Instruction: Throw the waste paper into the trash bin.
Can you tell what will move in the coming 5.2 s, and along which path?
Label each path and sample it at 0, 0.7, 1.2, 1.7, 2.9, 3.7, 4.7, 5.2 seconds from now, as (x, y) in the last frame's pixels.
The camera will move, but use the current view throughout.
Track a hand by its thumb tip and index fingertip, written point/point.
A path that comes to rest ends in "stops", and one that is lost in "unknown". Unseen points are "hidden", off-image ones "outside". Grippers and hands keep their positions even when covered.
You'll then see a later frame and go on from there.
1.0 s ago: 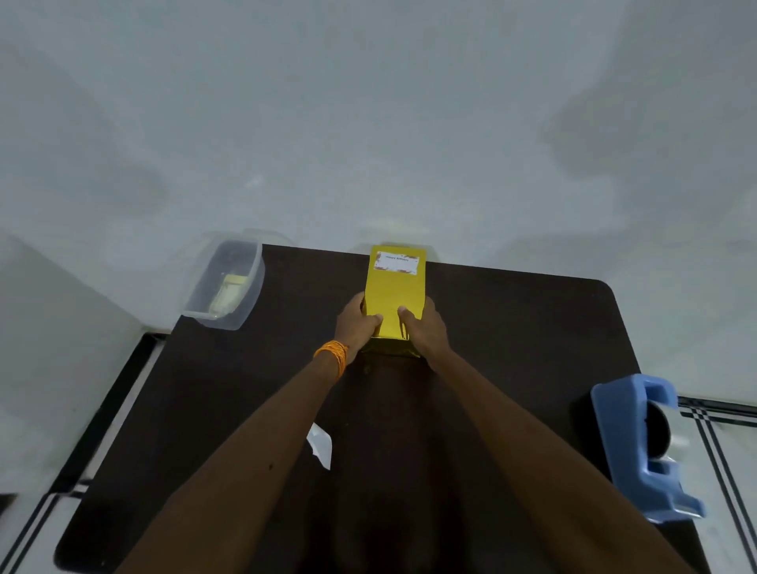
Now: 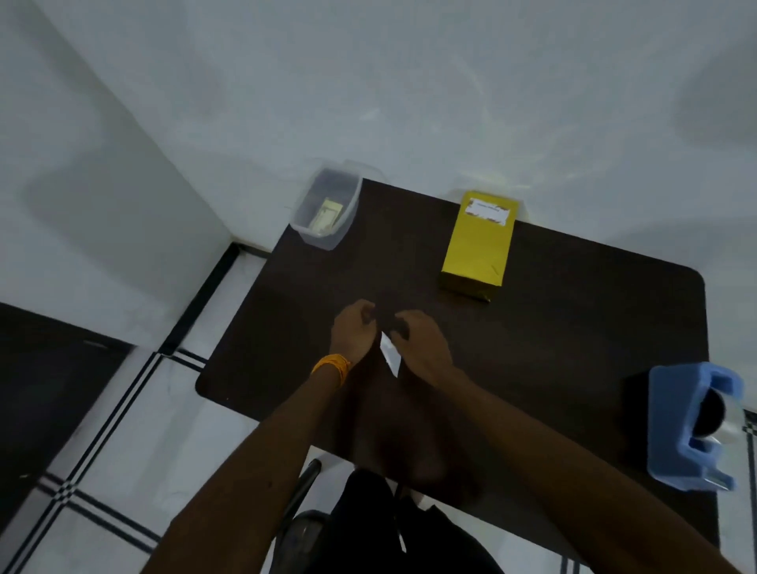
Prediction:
white waste paper scrap: (390, 354) (390, 352) (430, 328) (524, 312) outside outside outside outside
left hand: (371, 323)/(373, 309) (390, 353)/(390, 340) (422, 324)/(427, 323) (510, 309)/(517, 305) outside outside outside outside
right hand: (393, 333)/(398, 314) (393, 353)/(387, 351) (425, 320)/(437, 320) (531, 322)/(523, 314) outside outside outside outside

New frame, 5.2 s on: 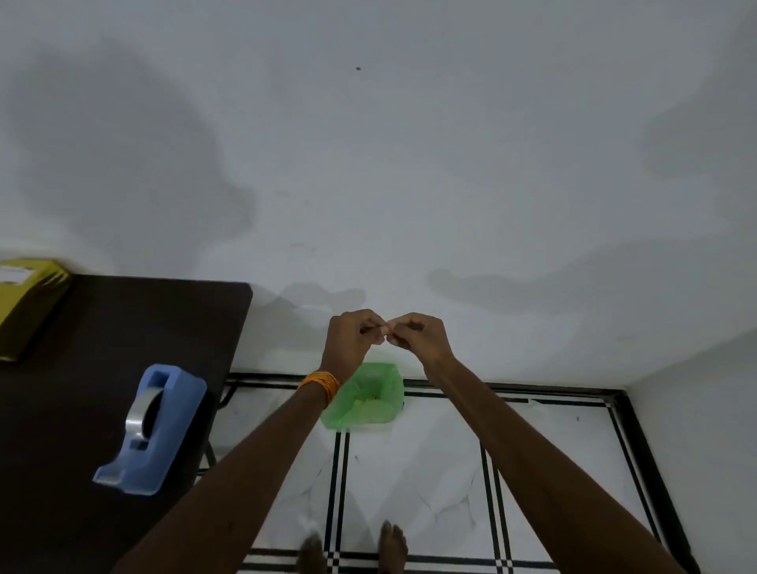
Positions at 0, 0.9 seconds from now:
white waste paper scrap: (386, 330) (375, 385)
left hand: (384, 329)/(384, 329) (359, 391)/(348, 368)
right hand: (392, 332)/(389, 331) (377, 386)/(377, 385)

